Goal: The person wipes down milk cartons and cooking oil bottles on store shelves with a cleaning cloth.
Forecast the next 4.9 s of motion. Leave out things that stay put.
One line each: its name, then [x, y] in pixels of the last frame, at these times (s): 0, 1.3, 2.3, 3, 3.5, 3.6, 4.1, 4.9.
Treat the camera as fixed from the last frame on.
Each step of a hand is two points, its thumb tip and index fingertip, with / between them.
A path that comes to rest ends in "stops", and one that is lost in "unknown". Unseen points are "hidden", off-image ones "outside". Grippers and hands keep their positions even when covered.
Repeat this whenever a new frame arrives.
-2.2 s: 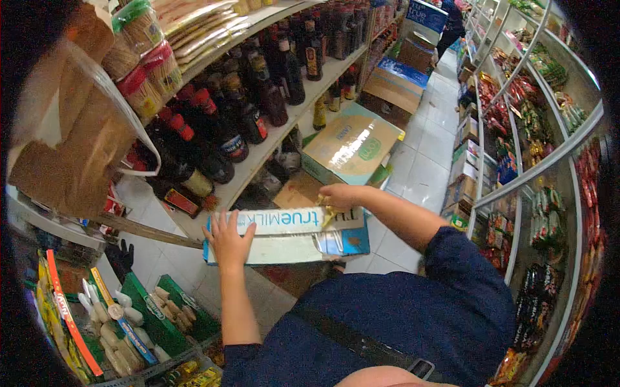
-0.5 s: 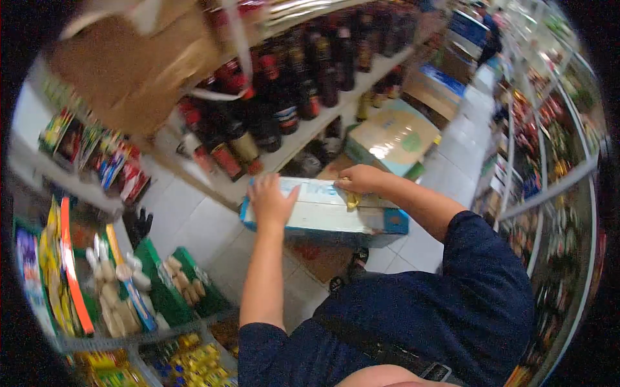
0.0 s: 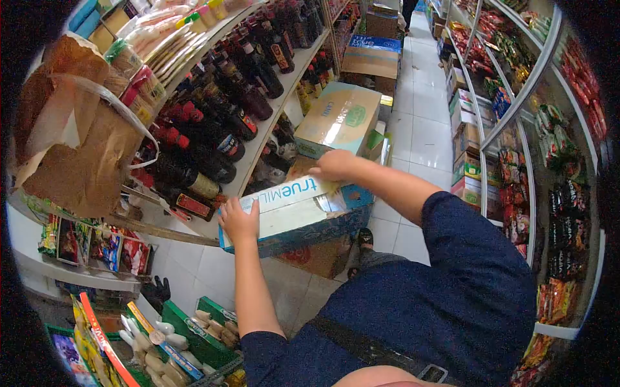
yellow cleaning cloth: [329, 186] [301, 186] [319, 179] [275, 200] [344, 168] [344, 161] [345, 163] [348, 168]
left hand: [256, 203]/[236, 198] [245, 210]/[235, 202] stops
right hand: [313, 174]/[325, 172] [283, 186]/[296, 185] [304, 175]/[305, 173] [265, 197]/[271, 191] [332, 159]/[334, 165] [346, 150]/[338, 156] [361, 165]/[351, 163] [341, 175]/[339, 167]

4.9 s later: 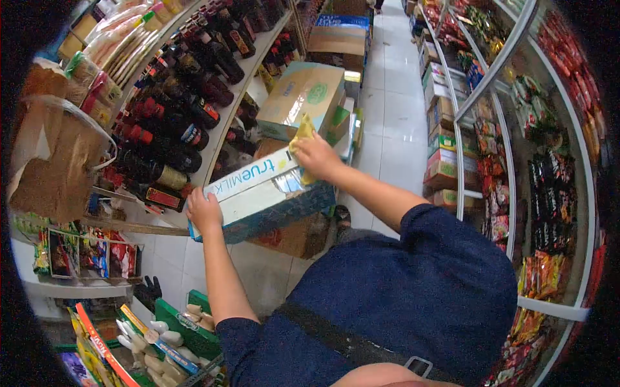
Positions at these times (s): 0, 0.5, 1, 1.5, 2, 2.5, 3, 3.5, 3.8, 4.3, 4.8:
blue and white TH true MILK carton: [263, 195] [262, 199] [262, 193] [270, 185] [263, 185] [260, 185] [240, 195] [235, 197] stops
yellow cleaning cloth: [304, 145] [265, 163] [281, 140] [229, 200] [234, 209] [226, 212] [335, 198] [322, 206] [314, 211] [332, 188] [314, 197]
left hand: [209, 194]/[200, 188] [207, 195]/[199, 188] [209, 196]/[199, 189] [204, 198]/[200, 191] [206, 197]/[199, 190] [211, 210]/[201, 194] stops
right hand: [296, 153]/[296, 145] [229, 186]/[222, 171] [279, 138]/[279, 134] [246, 223]/[229, 209] [258, 229]/[241, 226] [234, 224]/[229, 220] [309, 200]/[325, 193] [306, 207]/[296, 198] [310, 202]/[306, 197] [328, 190]/[313, 178] [334, 188]/[311, 170]

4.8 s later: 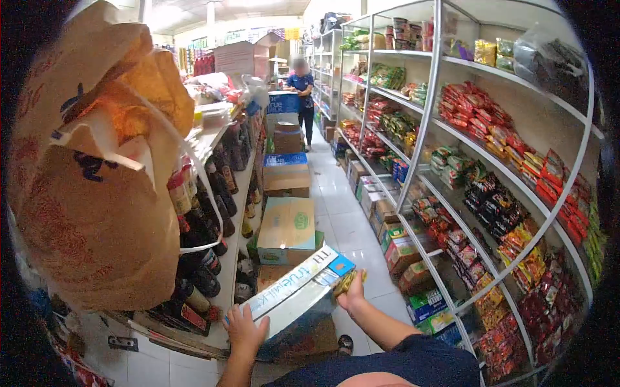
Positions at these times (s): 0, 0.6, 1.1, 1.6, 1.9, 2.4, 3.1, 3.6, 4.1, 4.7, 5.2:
blue and white TH true MILK carton: [291, 300] [293, 300] [292, 296] [288, 297] [284, 300] [289, 300] [296, 300] [296, 292] [304, 289] [301, 289] [308, 276]
yellow cleaning cloth: [347, 282] [359, 273] [358, 279] [336, 285] [320, 288] [326, 279] [342, 256] [358, 269] [328, 252] [300, 268] [267, 285]
left hand: [267, 320]/[246, 308] [266, 317]/[245, 306] [266, 318]/[245, 305] [265, 318]/[245, 305] [263, 317]/[245, 304] [256, 314]/[245, 304] [254, 316]/[246, 306] [255, 315]/[246, 304] [255, 317]/[246, 305] [256, 317]/[245, 306] [268, 318]/[247, 298]
right hand: [361, 268]/[337, 264] [355, 271]/[337, 271] [351, 273]/[336, 272] [344, 274]/[329, 272] [301, 314]/[305, 294] [322, 287]/[323, 283] [344, 256]/[343, 253] [353, 258]/[349, 262] [328, 249]/[320, 255] [321, 254]/[314, 258] [275, 290]/[268, 278]

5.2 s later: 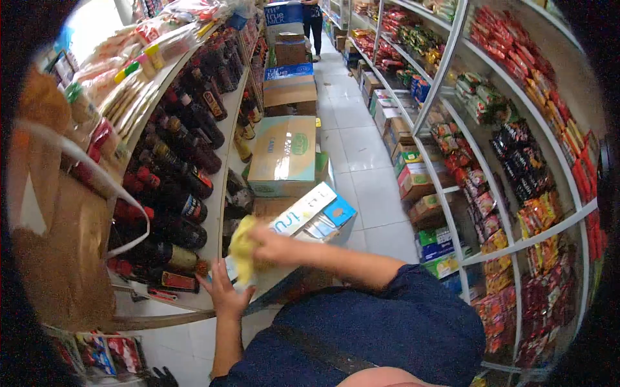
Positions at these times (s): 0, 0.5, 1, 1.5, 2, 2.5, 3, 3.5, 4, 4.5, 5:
blue and white TH true MILK carton: [295, 230] [283, 243] [273, 255] [264, 265] [263, 269] [264, 270] [265, 262] [267, 261] [266, 262] [272, 256] [274, 253]
yellow cleaning cloth: [243, 247] [220, 306] [225, 307] [229, 307] [232, 307] [229, 300] [257, 280] [283, 227] [257, 228] [257, 228] [275, 200]
left hand: [250, 281]/[224, 261] [230, 311]/[218, 305] [246, 305]/[247, 299] [231, 308]/[233, 300] [241, 313]/[241, 306] [236, 309]/[231, 305] [255, 288]/[246, 281] [258, 297]/[229, 282] [254, 291]/[230, 280] stops
right hand: [252, 254]/[245, 236] [255, 289]/[241, 268] [255, 290]/[239, 267] [253, 288]/[236, 269] [253, 289]/[237, 271] [252, 293]/[237, 270] [262, 291]/[240, 270] [280, 241]/[270, 218] [256, 233]/[260, 227] [259, 231]/[261, 227] [276, 201]/[273, 193]

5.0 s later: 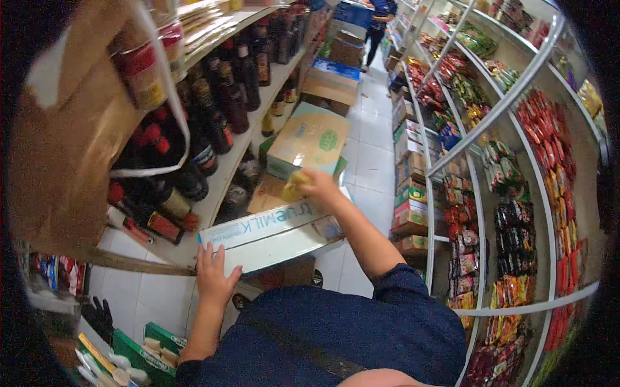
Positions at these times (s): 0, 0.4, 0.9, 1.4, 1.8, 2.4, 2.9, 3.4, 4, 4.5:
blue and white TH true MILK carton: [276, 235] [284, 232] [282, 231] [282, 230] [278, 235] [278, 234] [275, 234] [275, 238] [280, 248] [283, 239]
yellow cleaning cloth: [295, 185] [357, 199] hidden hidden hidden [353, 213] [348, 182] [253, 208] [226, 257] [220, 354]
left hand: [238, 269]/[221, 249] [227, 264]/[221, 246] [219, 264]/[221, 254] [218, 263]/[220, 254] [218, 262]/[221, 255] [215, 260]/[218, 253] [225, 267]/[226, 262] [224, 268]/[223, 263] [221, 282]/[214, 278] unknown
right hand: [297, 186]/[296, 177] [353, 200]/[343, 202] [338, 227]/[331, 230] [346, 207]/[336, 210] [333, 226]/[326, 230] [350, 212]/[342, 213] [314, 187]/[316, 181] [257, 218]/[256, 213] [241, 262]/[231, 243] [226, 350]/[209, 339]

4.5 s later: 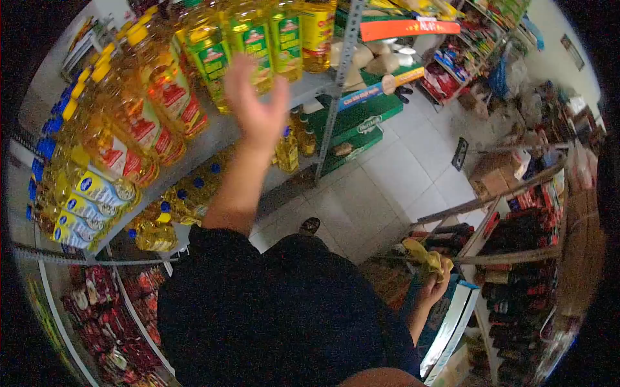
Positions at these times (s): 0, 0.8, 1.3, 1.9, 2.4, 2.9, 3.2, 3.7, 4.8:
yellow cleaning cloth: [424, 256] [396, 269] [395, 345] [279, 359] [211, 324] outside [486, 360] [476, 361] [476, 370]
green-capped cooking oil bottle: [251, 44] [222, 69] [443, 244] [480, 335] [483, 339] [473, 337] [462, 347] [474, 336] [473, 339]
left hand: [281, 78]/[258, 57] [235, 57]/[192, 38] [487, 317]/[532, 236] [487, 348]/[514, 344] [490, 353]/[514, 345] [476, 351]/[505, 341] [467, 360]/[496, 358] [481, 350]/[506, 337] [491, 346]/[497, 344]
right hand: [433, 272]/[440, 260] [399, 282]/[406, 267] [395, 348]/[409, 335] [287, 366]/[279, 370] [199, 335]/[180, 334] outside [475, 369]/[483, 361] [477, 357]/[483, 349] [473, 361]/[482, 370]

